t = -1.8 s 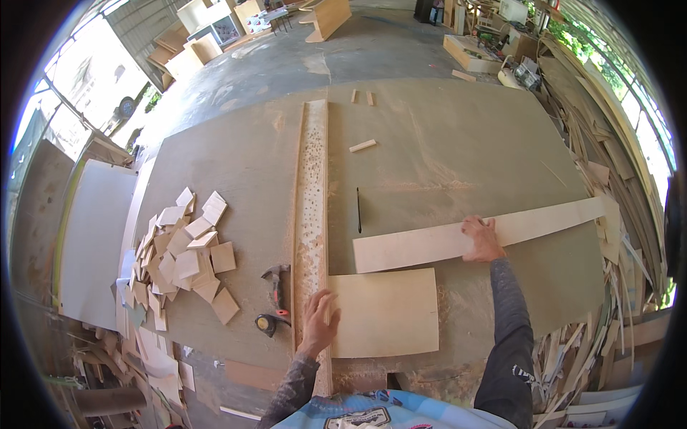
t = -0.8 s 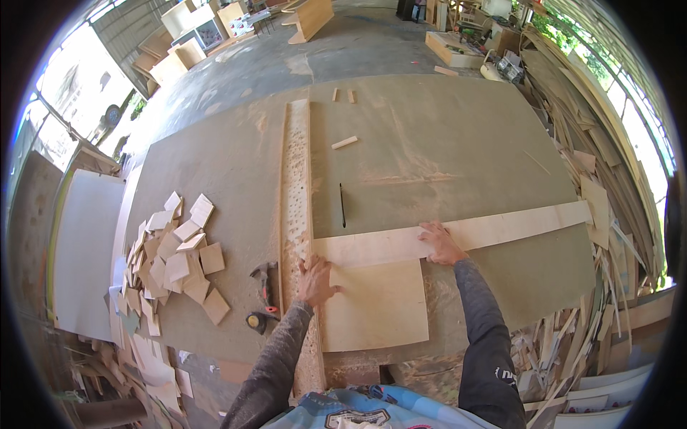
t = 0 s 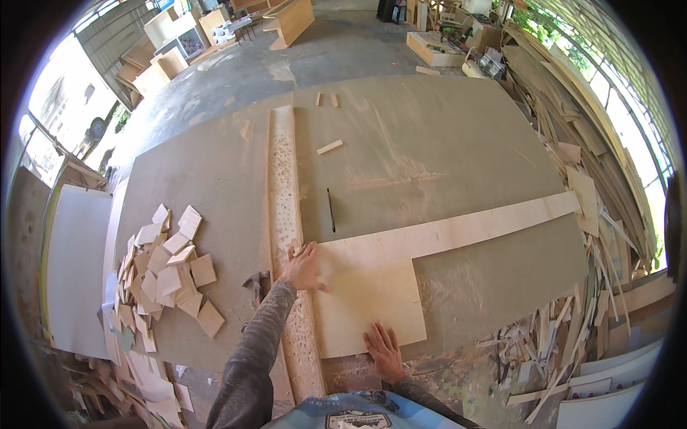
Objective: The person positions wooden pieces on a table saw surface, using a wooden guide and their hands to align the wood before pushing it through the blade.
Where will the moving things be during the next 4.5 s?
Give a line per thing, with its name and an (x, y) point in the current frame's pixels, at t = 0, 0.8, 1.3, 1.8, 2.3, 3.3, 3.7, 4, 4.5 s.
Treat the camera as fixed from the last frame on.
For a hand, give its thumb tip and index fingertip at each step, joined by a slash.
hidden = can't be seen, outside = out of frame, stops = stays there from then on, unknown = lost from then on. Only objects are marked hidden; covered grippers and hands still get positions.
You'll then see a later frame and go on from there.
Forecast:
long plywood strip: (453, 233) (444, 214) (439, 199) (439, 191) (459, 187) (459, 187) (459, 187) (459, 192) (454, 231)
rectangular plywood push board: (369, 309) (368, 292) (365, 276) (362, 265) (364, 271) (368, 314) stops
small plywood square: hidden hidden hidden hidden (322, 221) (174, 274) (162, 273) stops
left hand: (325, 293)/(315, 246) (323, 279)/(315, 242) (318, 262)/(310, 224) (317, 250)/(310, 209) (316, 257)/(311, 214) (189, 303)/(185, 305) (266, 330)/(253, 321) (269, 337)/(260, 327) (343, 310)/(327, 279)
right hand: (363, 354)/(364, 334) (360, 343)/(360, 324) (356, 325)/(355, 303) (354, 313)/(352, 290) (354, 318)/(353, 298) (388, 313)/(389, 301) (426, 205)/(422, 184) (442, 216)/(431, 188) (428, 259)/(415, 226)

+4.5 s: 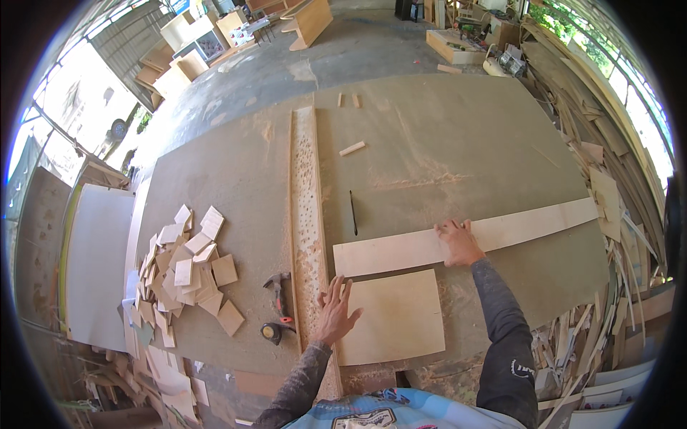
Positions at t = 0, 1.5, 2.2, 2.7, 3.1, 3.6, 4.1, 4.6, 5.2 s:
long plywood strip: (477, 236) (478, 242) (473, 238) (466, 216) (465, 203) (469, 191) (480, 187) stops
rectangular plywood push board: (390, 317) (391, 318) (389, 319) (387, 304) (386, 290) (383, 273) (377, 267) (388, 318) (389, 320)
small plywood square: hidden hidden hidden hidden hidden hidden (335, 216) (346, 268) (187, 264)
left hand: (363, 313)/(348, 282) (346, 301)/(341, 254) (346, 301)/(339, 260) (343, 285)/(337, 246) (337, 274)/(334, 231) (334, 255)/(330, 207) (327, 250)/(327, 205) (338, 285)/(335, 251) (206, 298)/(202, 297)
right hand: (451, 263)/(439, 229) (462, 262)/(455, 238) (380, 365)/(384, 344) (380, 351)/(381, 330) (376, 338)/(378, 317) (370, 319)/(373, 298) (366, 315)/(368, 293) (380, 365)/(381, 346) (444, 273)/(448, 263)

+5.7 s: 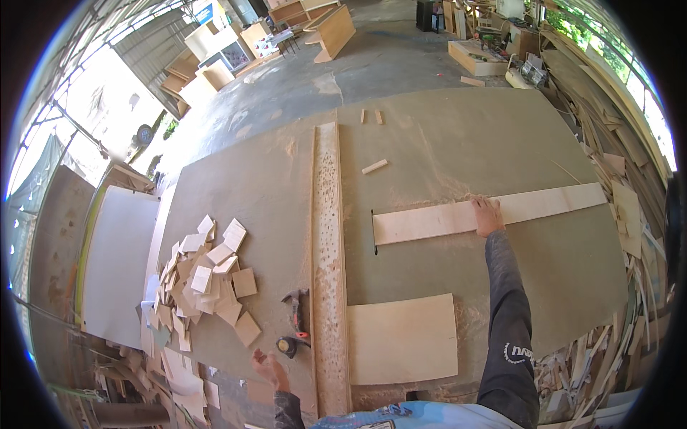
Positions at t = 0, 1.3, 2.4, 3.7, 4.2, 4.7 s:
long plywood strip: (497, 210) (480, 268) (486, 266) (481, 246) (480, 232) (477, 218)
rectangular plywood push board: (404, 340) (405, 339) (402, 338) (403, 321) (401, 309) (399, 293)
left hand: (272, 354)/(259, 349) (374, 347)/(367, 317) (359, 320)/(362, 276) (356, 303)/(356, 262) (353, 288)/(352, 249) (351, 272)/(350, 230)
right hand: (481, 226)/(474, 202) (469, 286)/(456, 262) (458, 290)/(454, 269) (389, 367)/(391, 349) (389, 353)/(388, 334) (385, 336)/(385, 317)

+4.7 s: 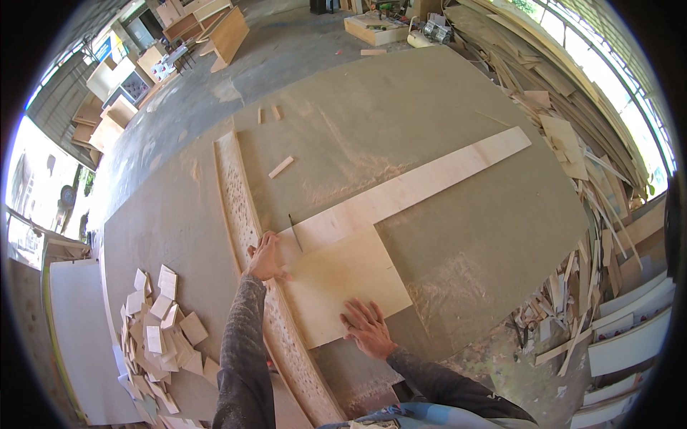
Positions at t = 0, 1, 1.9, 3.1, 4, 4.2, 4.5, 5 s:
long plywood strip: (406, 190) (419, 179) (422, 178) (420, 245) (428, 242) (427, 247) (426, 246) (419, 232)
rectangular plywood push board: (347, 286) (368, 332) (372, 333) (371, 332) (373, 330) (372, 331) (371, 333) (367, 322)
small plywood square: hidden (310, 298) (163, 345) stops
left hand: (290, 282)/(276, 239) (309, 319)/(296, 283) (256, 377)/(246, 376) (348, 347)/(323, 316) (328, 331)/(302, 284) (327, 332)/(299, 284) (327, 332)/(300, 289) (316, 325)/(295, 278)
right hand: (348, 336)/(341, 318) (373, 382)/(367, 367) (403, 199)/(394, 181) (411, 272)/(393, 251) (403, 278)/(393, 258) (391, 355)/(387, 332) (378, 381)/(372, 363) (371, 371)/(367, 353)

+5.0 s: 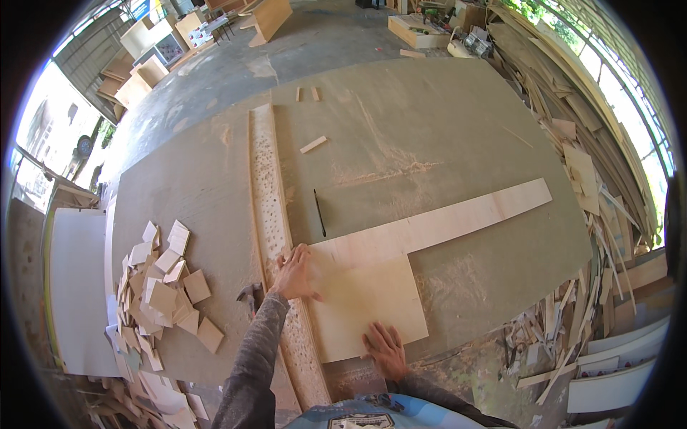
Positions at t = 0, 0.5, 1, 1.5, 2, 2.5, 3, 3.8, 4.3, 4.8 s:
long plywood strip: (435, 226) (426, 208) (422, 191) (431, 183) (431, 183) (431, 183) (433, 184) (423, 236) (423, 244) (434, 240)
rectangular plywood push board: (367, 309) (361, 292) (357, 273) (354, 271) (368, 318) (365, 321) (373, 323) (374, 319) stops
small plywood square: hidden hidden hidden (305, 219) (318, 271) (207, 274) (161, 278) stops
left hand: (319, 302)/(307, 254) (312, 284)/(301, 236) (306, 265)/(296, 215) (305, 260)/(296, 209) (316, 303)/(308, 260) (199, 287)/(196, 281) (236, 344)/(225, 343) (339, 322)/(328, 297) (338, 328)/(327, 302) (333, 305)/(317, 257)
right hand: (365, 357)/(364, 338) (360, 339)/(358, 319) (353, 320)/(350, 299) (350, 318)/(348, 297) (368, 365)/(364, 348) (393, 305)/(393, 295) (426, 202)/(415, 177) (421, 256)/(406, 230) (417, 262)/(402, 243) (413, 259)/(401, 244)

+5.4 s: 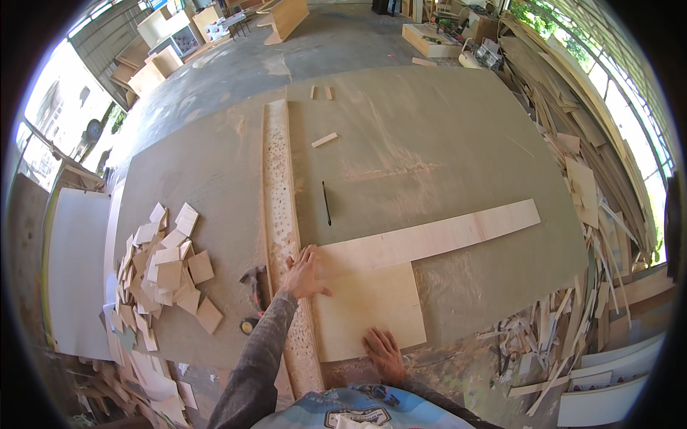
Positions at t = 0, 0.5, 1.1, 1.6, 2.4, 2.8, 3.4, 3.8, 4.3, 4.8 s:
long plywood strip: (429, 239) (426, 224) (419, 201) (417, 187) (429, 184) (429, 184) (427, 185) (432, 224) (415, 238) (423, 236)
rectangular plywood push board: (369, 312) (366, 299) (363, 277) (358, 261) (368, 308) stops
small plywood square: hidden hidden hidden hidden (322, 257) (243, 252) (169, 279) stops
left hand: (331, 296)/(314, 252) (327, 283)/(312, 244) (322, 262)/(309, 223) (319, 245)/(302, 197) (323, 279)/(315, 247) (235, 261)/(233, 264) (240, 327)/(226, 324) (276, 313)/(266, 305) (338, 314)/(327, 289) (330, 293)/(316, 247)
right hand: (367, 359)/(364, 342) (361, 346)/(360, 328) (356, 325)/(355, 307) (352, 306)/(350, 287) (366, 356)/(362, 342) (392, 308)/(392, 296) (426, 200)/(417, 176) (438, 243)/(429, 220) (414, 256)/(397, 237) (410, 257)/(396, 238)

